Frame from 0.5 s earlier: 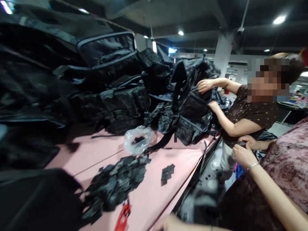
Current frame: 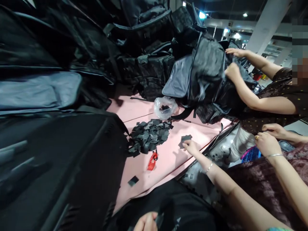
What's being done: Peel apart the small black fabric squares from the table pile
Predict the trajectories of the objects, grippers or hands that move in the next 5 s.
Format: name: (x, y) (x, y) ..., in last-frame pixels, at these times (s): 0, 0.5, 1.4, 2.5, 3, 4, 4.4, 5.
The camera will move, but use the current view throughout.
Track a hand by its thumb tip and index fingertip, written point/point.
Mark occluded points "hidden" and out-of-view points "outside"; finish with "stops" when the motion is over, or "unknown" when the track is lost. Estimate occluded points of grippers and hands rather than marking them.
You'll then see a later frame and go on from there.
small stack of black fabric squares: hidden (185, 168) (174, 207) (195, 179) (187, 191) (185, 190) (184, 192) (189, 155)
right hand: (254, 143)/(262, 146) (178, 162)/(179, 167) (172, 208)/(172, 217) (187, 179)/(186, 186) (180, 181)/(180, 197) (181, 193)/(179, 197) (181, 193)/(177, 198) (181, 155)/(187, 164)

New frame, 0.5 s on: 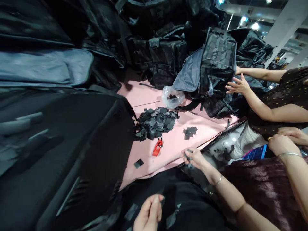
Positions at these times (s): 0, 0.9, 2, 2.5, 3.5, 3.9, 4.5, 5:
small stack of black fabric squares: (189, 158) (176, 193) (198, 170) (188, 180) (187, 180) (186, 181) (193, 146) (194, 142)
left hand: (159, 197)/(162, 198) (167, 199)/(164, 191) (180, 141)/(178, 140) (180, 177)/(181, 175) (181, 180)/(181, 176) (170, 177)/(170, 183) (178, 182)/(178, 182) (173, 177)/(176, 179)
right hand: (183, 152)/(183, 156) (173, 195)/(173, 202) (190, 170)/(188, 176) (182, 170)/(181, 185) (183, 181)/(180, 185) (183, 182)/(178, 186) (185, 145)/(190, 155) (205, 140)/(201, 144)

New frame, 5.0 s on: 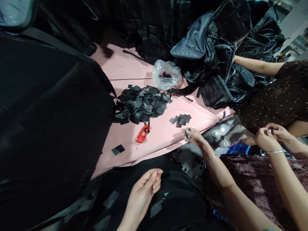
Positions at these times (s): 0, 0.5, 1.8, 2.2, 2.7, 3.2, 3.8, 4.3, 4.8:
small stack of black fabric squares: (187, 134) (178, 172) (190, 158) (181, 163) (177, 156) (189, 127) (178, 165) (182, 161) (186, 160)
left hand: (159, 172)/(162, 173) (171, 167)/(171, 173) (173, 130)/(172, 135) (178, 159)/(178, 161) (159, 154)/(157, 163) (160, 160)/(155, 170) (168, 162)/(172, 161) (172, 164)/(173, 167) (169, 155)/(167, 163)
right hand: (200, 133)/(195, 137) (177, 158)/(171, 180) (185, 150)/(186, 162) (179, 150)/(175, 169) (176, 153)/(176, 162) (186, 124)/(186, 125) (181, 155)/(172, 162) (179, 161)/(182, 168) (186, 154)/(182, 161)

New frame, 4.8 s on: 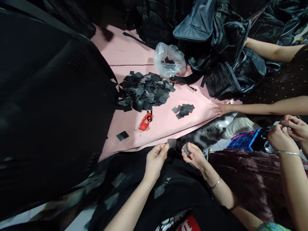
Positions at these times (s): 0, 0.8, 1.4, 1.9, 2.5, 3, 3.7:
small stack of black fabric squares: (187, 150) (182, 153) (187, 149) (196, 148) hidden hidden (194, 151)
left hand: (169, 143)/(168, 151) (180, 146)/(179, 150) (180, 148)/(176, 148) (178, 125)/(176, 131) (185, 146)/(186, 142) (171, 144)/(169, 152) (183, 152)/(185, 152)
right hand: (187, 143)/(183, 150) (185, 142)/(177, 156) (188, 147)/(185, 154) (194, 148)/(190, 147) (185, 145)/(183, 152) unknown

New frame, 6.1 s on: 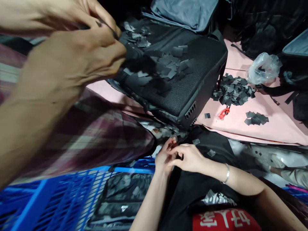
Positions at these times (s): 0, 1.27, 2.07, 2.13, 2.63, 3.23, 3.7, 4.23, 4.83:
small stack of black fabric squares: (179, 155) (176, 143) (196, 140) (198, 139) (212, 137) (218, 145) (228, 157) (235, 155) (245, 161)
left hand: (170, 146)/(170, 140) (168, 156)/(169, 150) (164, 150)/(163, 148) (163, 147)/(162, 146) unknown
right hand: (171, 162)/(170, 156) (171, 143)/(172, 145) (161, 155)/(164, 154) (163, 153)/(165, 151) (211, 136)/(210, 133) (217, 144)/(215, 142) (220, 160)/(221, 145) (238, 156)/(240, 164) (249, 158)/(246, 171)

